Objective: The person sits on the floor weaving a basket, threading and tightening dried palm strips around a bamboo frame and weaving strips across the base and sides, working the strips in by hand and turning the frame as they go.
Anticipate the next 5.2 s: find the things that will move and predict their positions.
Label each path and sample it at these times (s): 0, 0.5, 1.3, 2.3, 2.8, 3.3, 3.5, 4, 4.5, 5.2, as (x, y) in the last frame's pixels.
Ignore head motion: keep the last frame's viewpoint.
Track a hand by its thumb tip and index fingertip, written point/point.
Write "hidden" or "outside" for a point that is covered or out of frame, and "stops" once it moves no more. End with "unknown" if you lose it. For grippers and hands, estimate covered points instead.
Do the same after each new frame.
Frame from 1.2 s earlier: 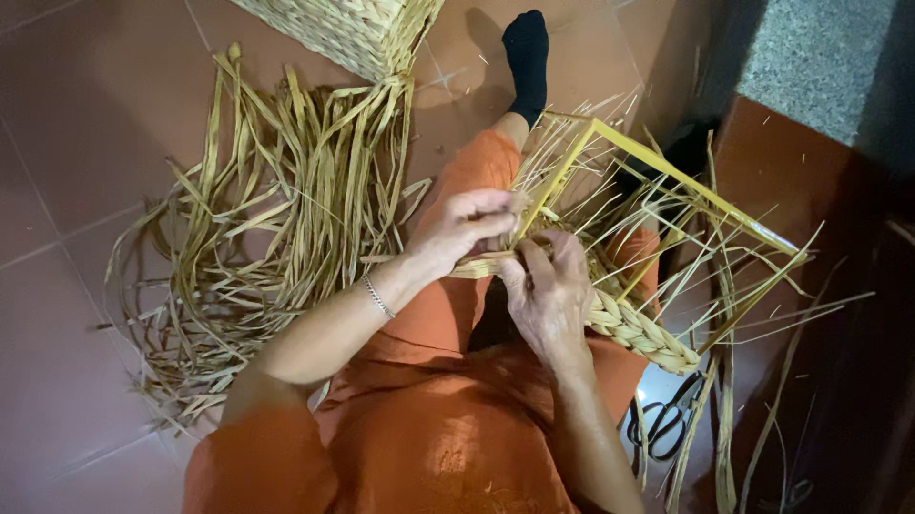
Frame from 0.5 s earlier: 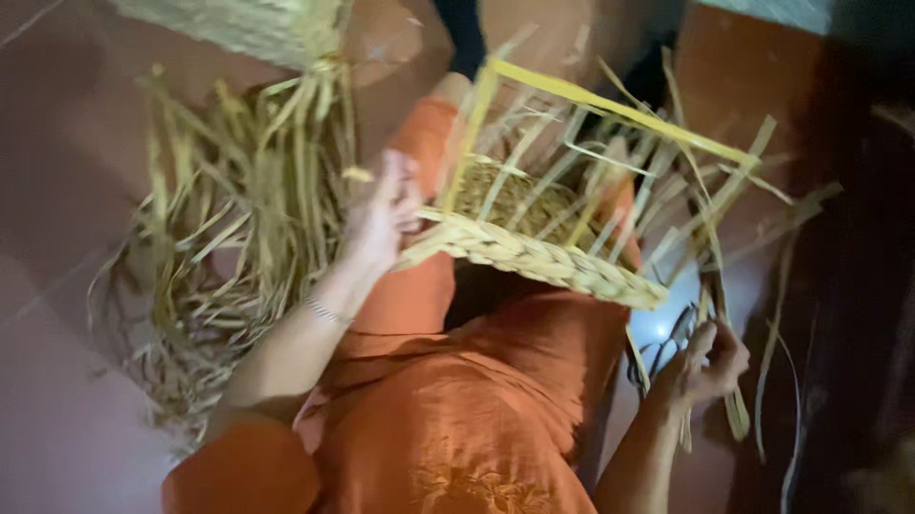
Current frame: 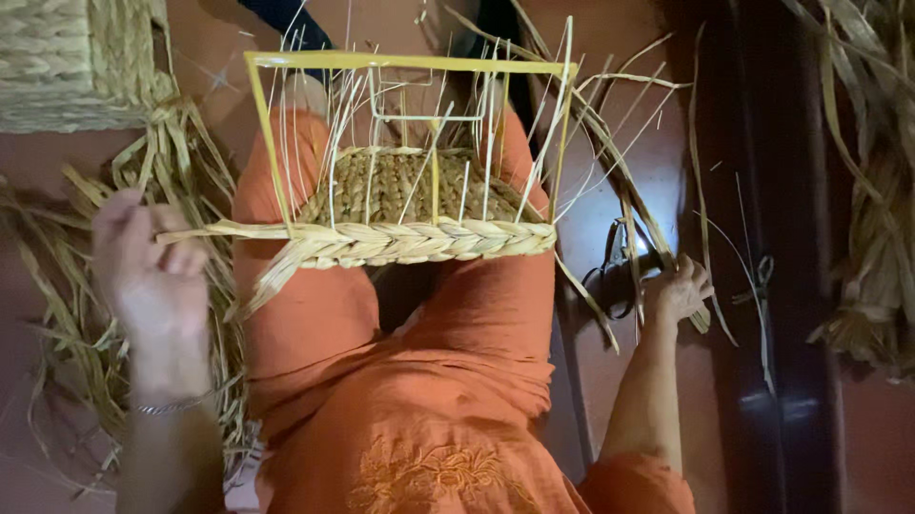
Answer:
partly woven basket on yellow frame: (412, 178) (412, 181) (412, 184) (425, 139) (425, 139) (425, 139) (425, 139) (400, 96) (413, 93) (408, 94)
single dried palm strip: hidden hidden (633, 251) (446, 300) (294, 341) (243, 370) (103, 315) (186, 181) (217, 180) hidden
left hand: (148, 213)/(142, 206) (145, 229)/(132, 229) (157, 231)/(143, 232) (372, 314)/(385, 306) (128, 353)/(127, 335) (248, 404)/(254, 356) (108, 331)/(126, 312) (188, 176)/(189, 171) (241, 179)/(249, 170) (242, 224)/(229, 210)
right hand: (672, 251)/(683, 241) (678, 253)/(693, 256) (630, 264)/(628, 266) (471, 306)/(476, 293) (380, 354)/(370, 342) (259, 387)/(258, 370) (255, 276)/(247, 258) (243, 178)/(233, 163) (246, 178)/(234, 157) (251, 180)/(237, 158)

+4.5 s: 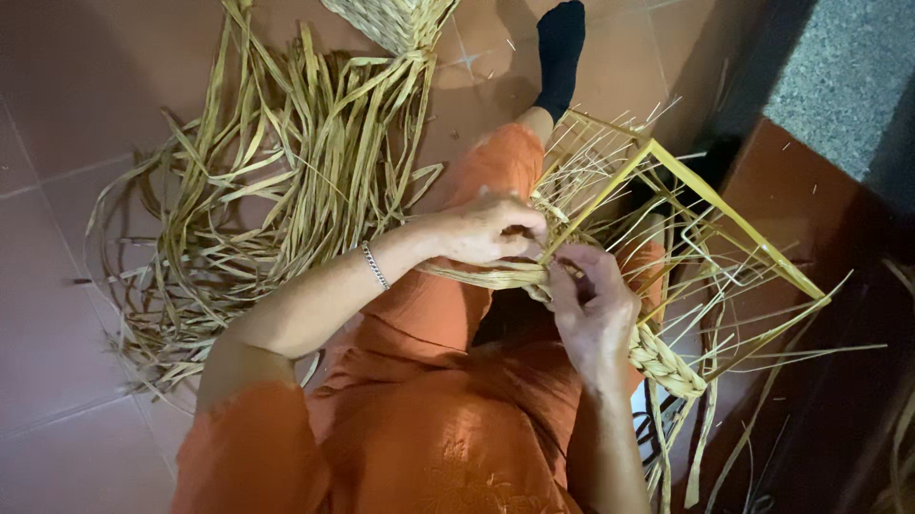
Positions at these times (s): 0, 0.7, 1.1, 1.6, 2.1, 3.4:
partly woven basket on yellow frame: (665, 264) (661, 263) (658, 265) (663, 269) (696, 246) (584, 208)
left hand: (527, 247)/(536, 245) (508, 281)/(500, 260) (492, 285)/(490, 276) (512, 233)/(515, 225) (448, 278)/(454, 269) (508, 195)/(497, 151)
right hand: (559, 270)/(566, 253) (550, 266)/(563, 252) (550, 270)/(556, 254) (542, 261)/(559, 262) (626, 230)/(650, 236) (691, 314)/(701, 295)

